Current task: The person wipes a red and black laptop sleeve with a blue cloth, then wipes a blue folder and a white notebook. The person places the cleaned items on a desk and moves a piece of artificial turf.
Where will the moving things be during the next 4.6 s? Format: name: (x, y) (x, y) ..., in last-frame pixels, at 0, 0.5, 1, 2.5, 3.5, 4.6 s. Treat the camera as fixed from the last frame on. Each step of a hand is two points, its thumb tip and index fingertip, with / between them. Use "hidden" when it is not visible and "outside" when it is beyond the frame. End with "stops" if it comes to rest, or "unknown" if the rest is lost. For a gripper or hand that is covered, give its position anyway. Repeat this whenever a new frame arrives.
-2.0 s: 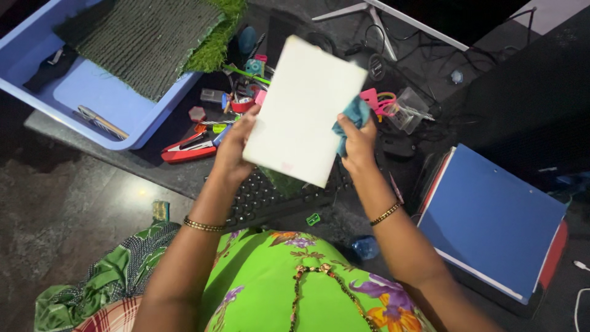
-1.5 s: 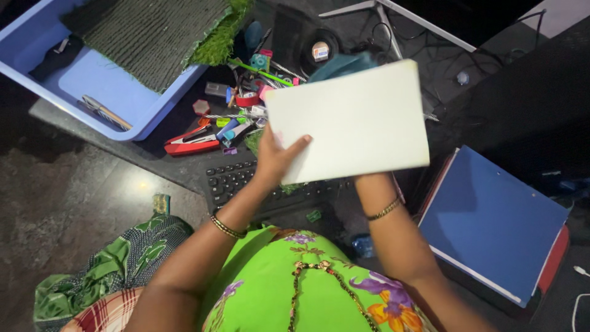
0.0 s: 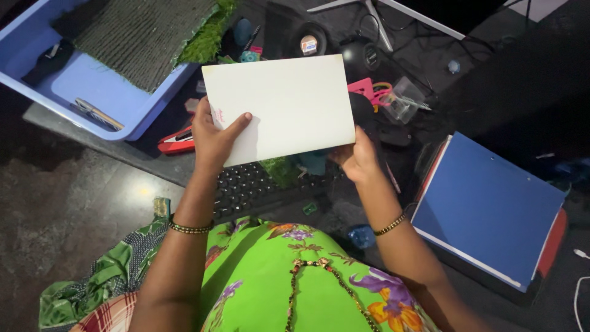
white notebook: (279, 110) (334, 124) (433, 156) (495, 180) (483, 176) (483, 176)
left hand: (248, 117)/(226, 96) (305, 124)/(280, 97) (394, 163)/(383, 124) (471, 172)/(476, 143) (482, 183)/(479, 151) (348, 154)/(352, 139)
right hand: (352, 124)/(339, 126) (388, 135)/(386, 128) (489, 185)/(488, 179) (551, 211)/(573, 205) (503, 188)/(536, 183) (362, 170)/(380, 144)

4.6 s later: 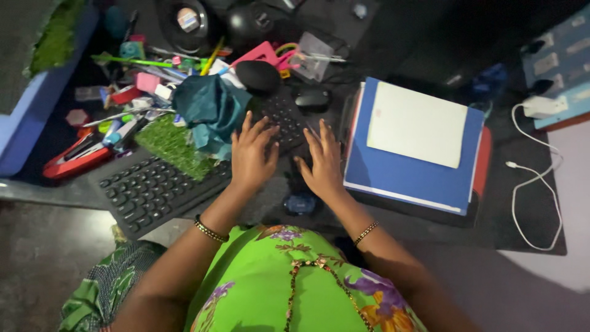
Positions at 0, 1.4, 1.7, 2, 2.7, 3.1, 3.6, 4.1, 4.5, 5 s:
teal blue cloth: (211, 113) (207, 162) (242, 125) (221, 122) (198, 126) (223, 118) (143, 109) stops
large artificial turf piece: (28, 44) (28, 44) (28, 44) (28, 44) outside outside outside (42, 61) (69, 64) (47, 64)
left hand: (277, 146)/(277, 129) (187, 157)/(190, 144) (85, 121)/(81, 113) (94, 111)/(68, 72) (72, 56)/(57, 34) outside (123, 81)/(122, 51) (196, 129)/(177, 100) (150, 109)/(140, 79) (91, 79)/(9, 16)
right hand: (297, 159)/(307, 128) (186, 157)/(167, 130) (245, 120)/(235, 98) (189, 152)/(194, 107) (198, 162)/(208, 127) (266, 125)/(253, 110) (184, 70)/(171, 67) (200, 88)/(202, 81) (213, 89)/(217, 62) (237, 110)/(244, 70)

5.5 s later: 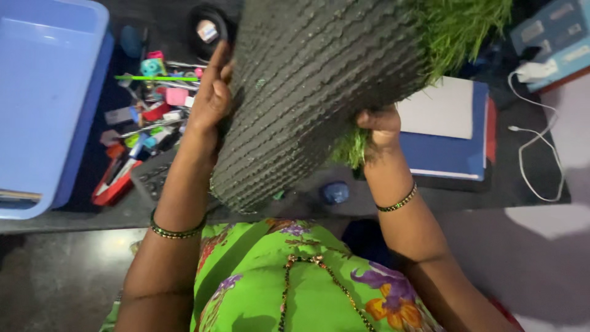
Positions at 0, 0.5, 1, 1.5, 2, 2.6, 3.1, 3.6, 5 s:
large artificial turf piece: (323, 78) (349, 75) (356, 51) outside outside outside outside outside outside
left hand: (226, 83)/(224, 39) (269, 85)/(284, 81) (296, 69)/(242, 58) (315, 20)/(302, 17) outside outside outside outside (263, 62)/(256, 44)
right hand: (359, 114)/(356, 70) (412, 103)/(397, 74) (424, 61)/(413, 46) outside outside outside outside outside (297, 47)/(297, 14)

